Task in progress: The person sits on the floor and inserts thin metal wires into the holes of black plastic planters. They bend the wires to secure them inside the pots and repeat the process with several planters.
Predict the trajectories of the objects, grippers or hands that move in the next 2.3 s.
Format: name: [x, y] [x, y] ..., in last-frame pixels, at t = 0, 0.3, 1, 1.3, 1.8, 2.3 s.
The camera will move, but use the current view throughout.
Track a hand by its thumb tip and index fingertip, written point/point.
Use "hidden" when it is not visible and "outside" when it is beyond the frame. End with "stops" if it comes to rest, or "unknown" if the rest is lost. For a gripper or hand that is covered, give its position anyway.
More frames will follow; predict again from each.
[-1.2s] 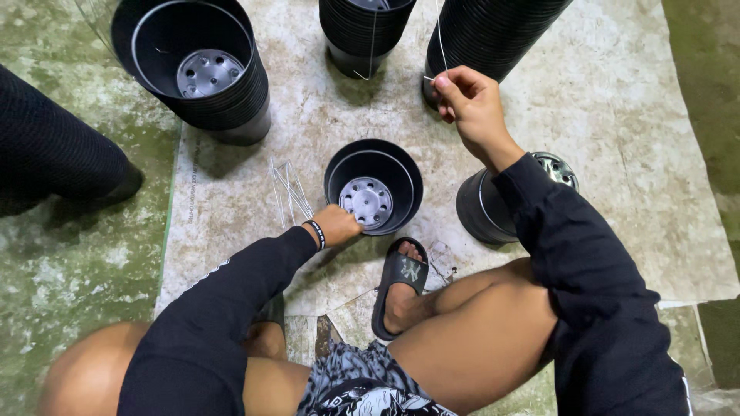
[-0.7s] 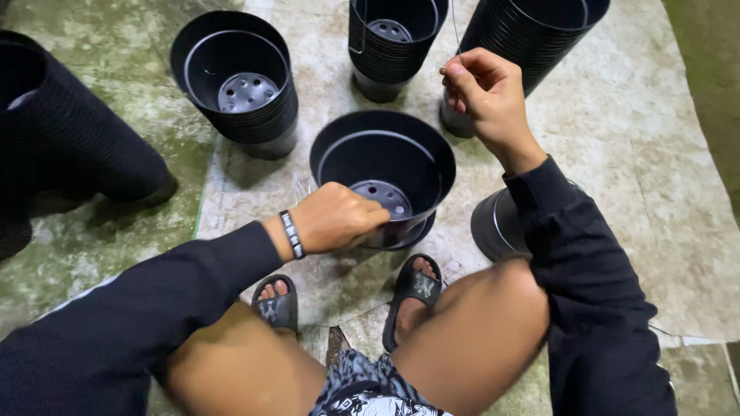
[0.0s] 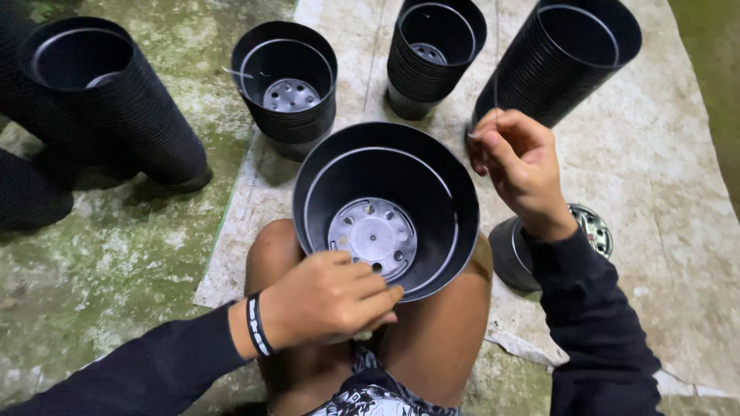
black plastic planter: [385, 211] [381, 217] [388, 216] [397, 215] [402, 219] [406, 218]
three-strand metal wire hanger: [497, 83] [395, 69] [410, 84] [447, 75] [428, 78] [436, 77]
left hand: [383, 316]/[395, 287] [241, 113]/[230, 79] [289, 145]/[303, 147] [329, 142]/[343, 151] [339, 147]/[351, 157] [341, 145]/[355, 156]
right hand: [489, 134]/[486, 140] [495, 157]/[491, 162] [495, 197]/[491, 198] [505, 204]/[498, 204] [518, 203]/[514, 206] [522, 207]/[521, 207]

